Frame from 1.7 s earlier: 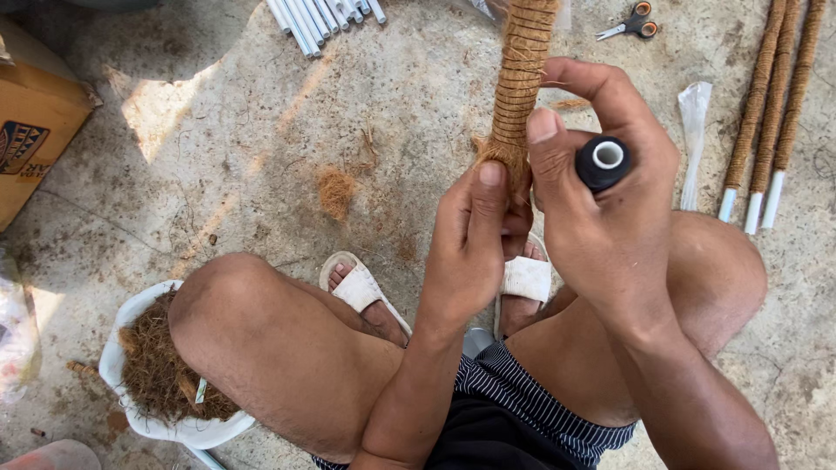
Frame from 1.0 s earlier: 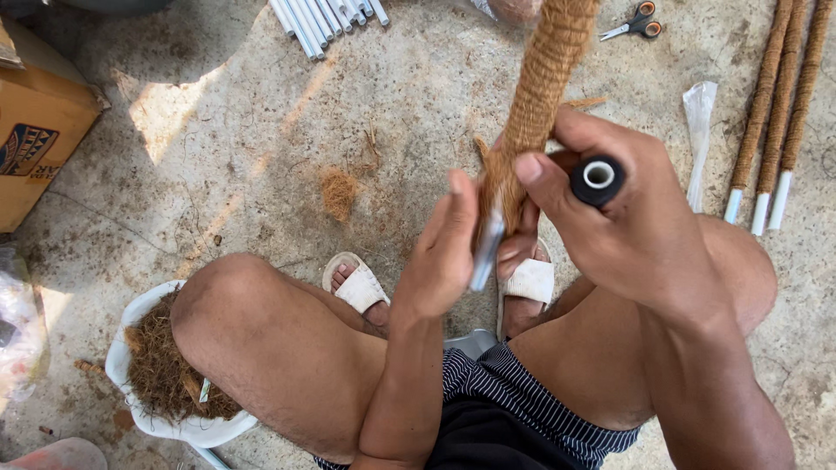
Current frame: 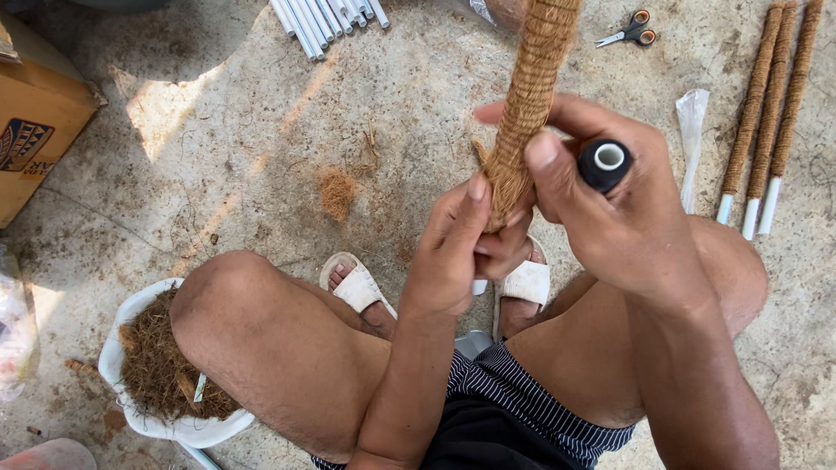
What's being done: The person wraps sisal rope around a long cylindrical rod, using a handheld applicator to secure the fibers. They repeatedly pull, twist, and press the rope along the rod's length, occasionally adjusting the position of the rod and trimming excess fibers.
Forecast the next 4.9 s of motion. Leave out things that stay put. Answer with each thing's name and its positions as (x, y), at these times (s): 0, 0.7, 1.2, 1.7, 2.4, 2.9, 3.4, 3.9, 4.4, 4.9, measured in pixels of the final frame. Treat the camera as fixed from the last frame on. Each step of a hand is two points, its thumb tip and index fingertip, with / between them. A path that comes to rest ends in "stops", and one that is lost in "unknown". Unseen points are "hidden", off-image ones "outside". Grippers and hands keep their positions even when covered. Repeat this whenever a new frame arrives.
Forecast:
coir-wrapped pole: (529, 102) (520, 89) (531, 107) (542, 95) (529, 107) (552, 92) (536, 102) (550, 96) (524, 97) (527, 116)
black thread spool: (605, 163) (604, 160) (608, 183) (591, 170) (605, 187) (604, 168) (611, 166) (600, 168) (605, 176) (600, 196)
left hand: (471, 183)/(510, 223) (494, 160)/(522, 190) (466, 187)/(504, 242) (505, 169)/(529, 162) (469, 182)/(504, 234) (531, 173)/(532, 164) (486, 185)/(521, 222) (533, 186)/(527, 168) (491, 169)/(522, 202) (468, 183)/(500, 243)
right hand: (523, 150)/(495, 131) (545, 118)/(528, 108) (523, 168)/(491, 129) (528, 141)/(515, 148) (523, 170)/(524, 168) (533, 129)/(534, 158) (539, 137)/(526, 109) (534, 133)/(528, 149) (540, 125)/(543, 85) (519, 179)/(497, 161)

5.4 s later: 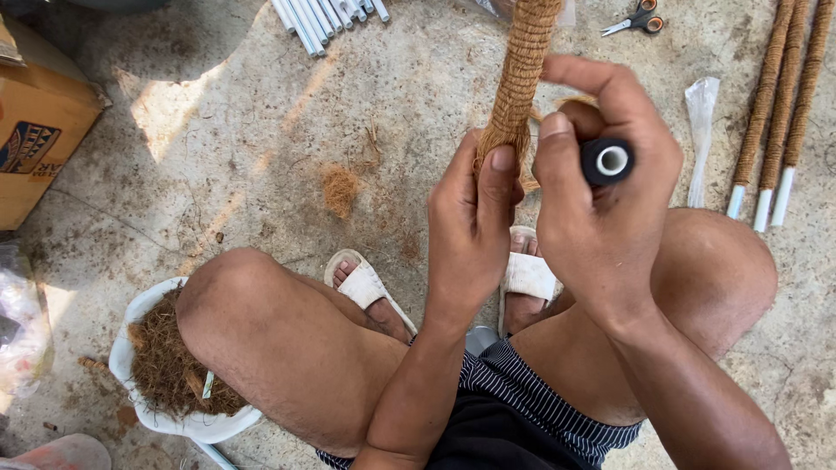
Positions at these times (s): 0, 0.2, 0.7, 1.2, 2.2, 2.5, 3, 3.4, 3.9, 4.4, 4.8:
coir-wrapped pole: (517, 85) (495, 83) (502, 109) (517, 80) (491, 98) (501, 105) (503, 100) (485, 95) (526, 95) (527, 91) (515, 80)
black thread spool: (606, 162) (587, 176) (586, 194) (604, 152) (607, 144) (605, 148) (586, 135) (554, 140) (576, 144) (587, 139) (581, 136)
left hand: (501, 150)/(521, 150) (484, 148)/(509, 141) (459, 176)/(493, 232) (493, 144)/(527, 172) (460, 176)/(501, 212) (465, 192)/(512, 229) (470, 180)/(507, 210) (462, 176)/(503, 194) (497, 184)/(527, 170) (509, 166)/(515, 158) (499, 156)/(510, 154)
right hand: (550, 119)/(540, 85) (525, 121)/(531, 88) (507, 164)/(505, 146) (546, 95)/(525, 87) (552, 109)/(551, 125) (625, 99)/(549, 109) (536, 129)/(538, 147) (544, 152)/(528, 132) (520, 135)/(555, 137) (554, 119)/(569, 142) (530, 108)/(539, 86)

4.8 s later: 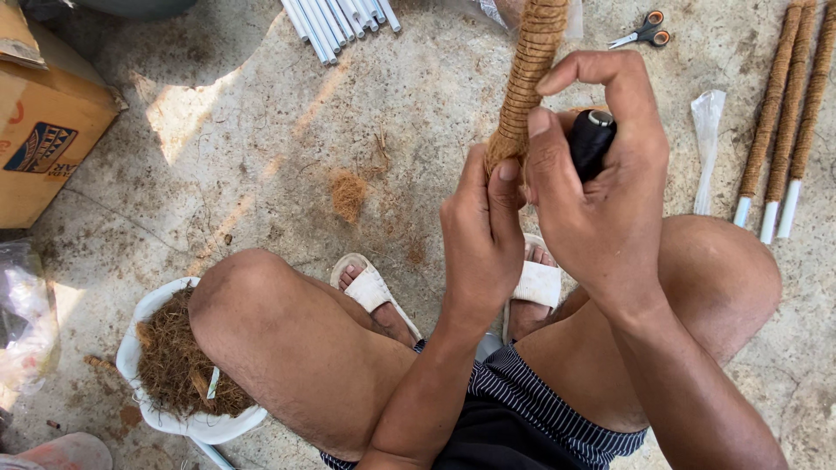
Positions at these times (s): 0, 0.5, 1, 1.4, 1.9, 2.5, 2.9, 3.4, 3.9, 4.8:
coir-wrapped pole: (525, 85) (516, 89) (524, 123) (519, 96) (500, 100) (516, 104) (499, 93) (509, 115) (495, 112) (513, 119)
black thread spool: (590, 141) (600, 143) (584, 200) (562, 176) (577, 166) (572, 179) (560, 174) (591, 184) (593, 183) (592, 171)
left hand: (508, 160)/(519, 158) (484, 164)/(517, 196) (460, 210)/(486, 258) (488, 175)/(500, 152) (469, 170)/(509, 202) (472, 191)/(525, 208) (472, 172)/(516, 187) (459, 190)/(505, 233) (457, 189)/(497, 235) (461, 194)/(501, 247)
right hand: (540, 112)/(549, 91) (540, 113)/(536, 112) (509, 207)/(488, 182) (502, 157)/(485, 150) (510, 138)/(505, 94) (508, 163)/(507, 172) (501, 132)/(506, 85) (517, 175)/(487, 135) (527, 162)/(510, 137) (636, 81)/(483, 122)

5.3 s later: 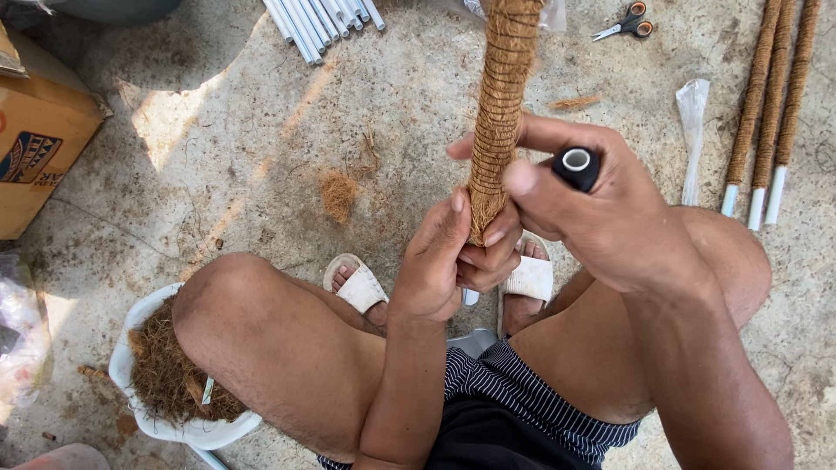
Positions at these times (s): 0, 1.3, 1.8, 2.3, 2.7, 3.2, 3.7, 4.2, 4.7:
coir-wrapped pole: (498, 115) (486, 102) (460, 92) (466, 86) stops
black thread spool: (575, 168) (546, 186) (522, 171) stops
left hand: (448, 192)/(488, 242) (456, 182)/(504, 172) (445, 171)/(492, 178) (446, 172)/(487, 194) (444, 172)/(495, 176) (446, 174)/(495, 180) (443, 174)/(495, 174) (446, 174)/(495, 180) (449, 175)/(497, 183)
right hand: (509, 177)/(464, 151) (483, 172)/(491, 196) (469, 143)/(474, 95) (471, 148)/(465, 123) (468, 152)/(468, 125) (468, 151)/(469, 122) (465, 152)/(474, 120) (469, 152)/(469, 126) (467, 150)/(468, 123)

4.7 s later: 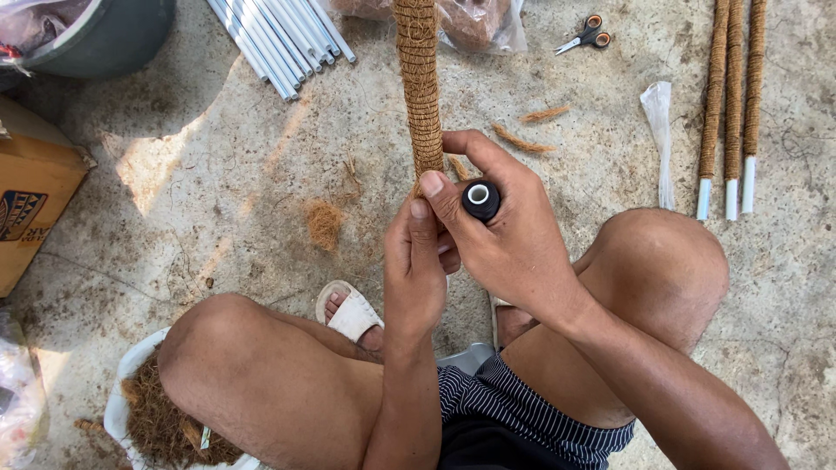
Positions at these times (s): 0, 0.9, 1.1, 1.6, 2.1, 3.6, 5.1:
coir-wrapped pole: (423, 115) (434, 123) (433, 128) (447, 143) (437, 136) (384, 140) (408, 131)
black thread spool: (481, 198) (516, 185) (517, 182) (523, 203) (497, 194) (534, 181) (478, 173)
left hand: (415, 201)/(464, 203) (423, 204)/(464, 230) (413, 211)/(462, 239) (416, 223)/(462, 270) (422, 212)/(462, 241) (379, 216)/(423, 256) (392, 213)/(432, 252)
right hand: (425, 178)/(425, 151) (451, 164)/(438, 139) (458, 176)/(439, 157) (457, 208)/(425, 177) (433, 179)/(446, 212) (463, 170)/(438, 158) (459, 198)/(445, 176)

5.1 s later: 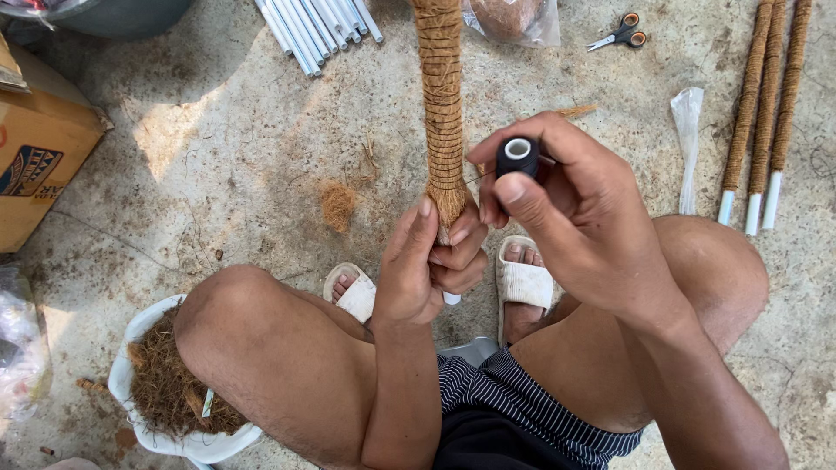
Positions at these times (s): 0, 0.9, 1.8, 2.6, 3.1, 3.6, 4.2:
coir-wrapped pole: (443, 115) (451, 114) (515, 110) stops
black thread spool: (517, 162) (520, 181) (554, 169) (533, 176) stops
left hand: (419, 199)/(456, 241) (428, 195)/(479, 224) (474, 202)/(508, 217) (476, 200)/(509, 213) (474, 202)/(506, 219) stops
right hand: (496, 186)/(481, 163) (497, 176)/(500, 175) (508, 138)/(527, 159) (480, 156)/(480, 139) (483, 158)/(490, 169) (483, 159)/(487, 163) (481, 159)/(486, 162)

